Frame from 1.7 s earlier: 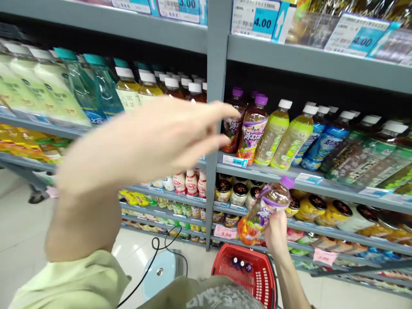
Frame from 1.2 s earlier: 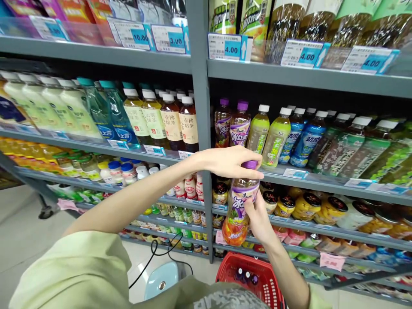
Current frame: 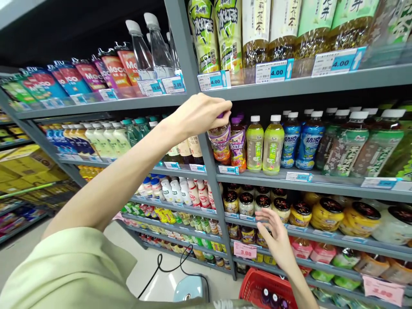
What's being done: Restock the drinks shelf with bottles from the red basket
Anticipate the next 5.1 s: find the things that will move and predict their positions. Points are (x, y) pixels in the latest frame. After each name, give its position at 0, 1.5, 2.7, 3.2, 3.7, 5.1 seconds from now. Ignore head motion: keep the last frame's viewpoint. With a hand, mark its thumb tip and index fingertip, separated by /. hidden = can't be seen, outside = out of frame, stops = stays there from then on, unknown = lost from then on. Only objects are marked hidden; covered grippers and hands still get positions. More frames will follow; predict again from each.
right hand: (260, 221)/(261, 210) (259, 235)/(256, 233) (263, 237)/(260, 234) (271, 239)/(267, 236) (261, 243)/(259, 242) outside

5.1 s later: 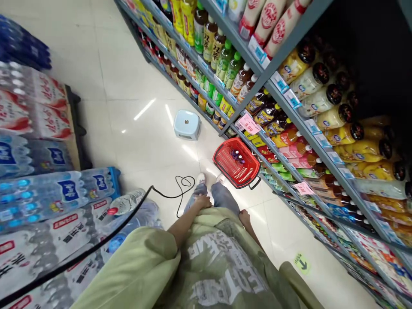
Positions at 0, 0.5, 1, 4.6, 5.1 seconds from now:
right hand: (237, 210)/(239, 213) (240, 202)/(242, 203) (241, 169)/(242, 167) unknown

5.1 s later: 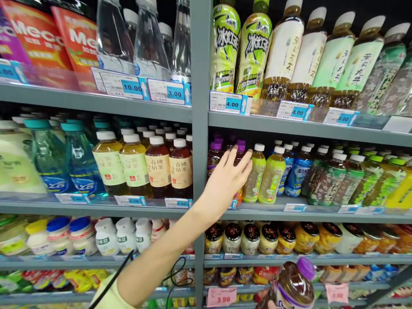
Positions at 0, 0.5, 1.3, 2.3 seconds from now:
purple-capped iced tea bottle: hidden (287, 302) (281, 302) (260, 183)
left hand: (231, 178)/(250, 161) (235, 170)/(249, 156) (238, 164)/(249, 150) (274, 198)/(278, 155)

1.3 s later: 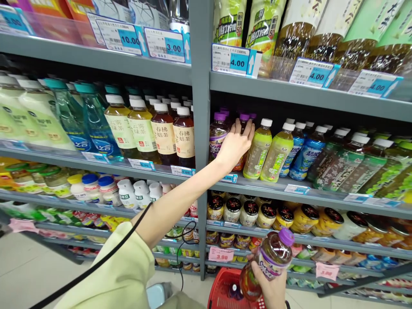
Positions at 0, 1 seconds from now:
purple-capped iced tea bottle: (267, 264) (256, 153)
left hand: (240, 139)/(253, 125) (268, 168)/(277, 119)
right hand: (253, 261)/(259, 253) (240, 177)/(247, 153)

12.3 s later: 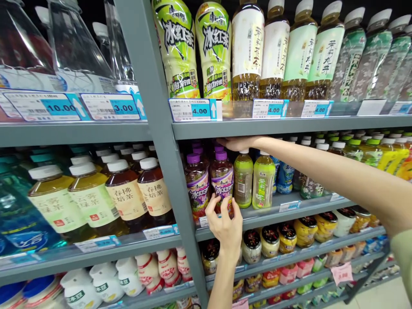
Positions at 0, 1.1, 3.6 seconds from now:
left hand: (230, 201)/(229, 198) (252, 204)/(242, 195) outside
right hand: (215, 142)/(213, 137) (239, 158)/(248, 158) outside

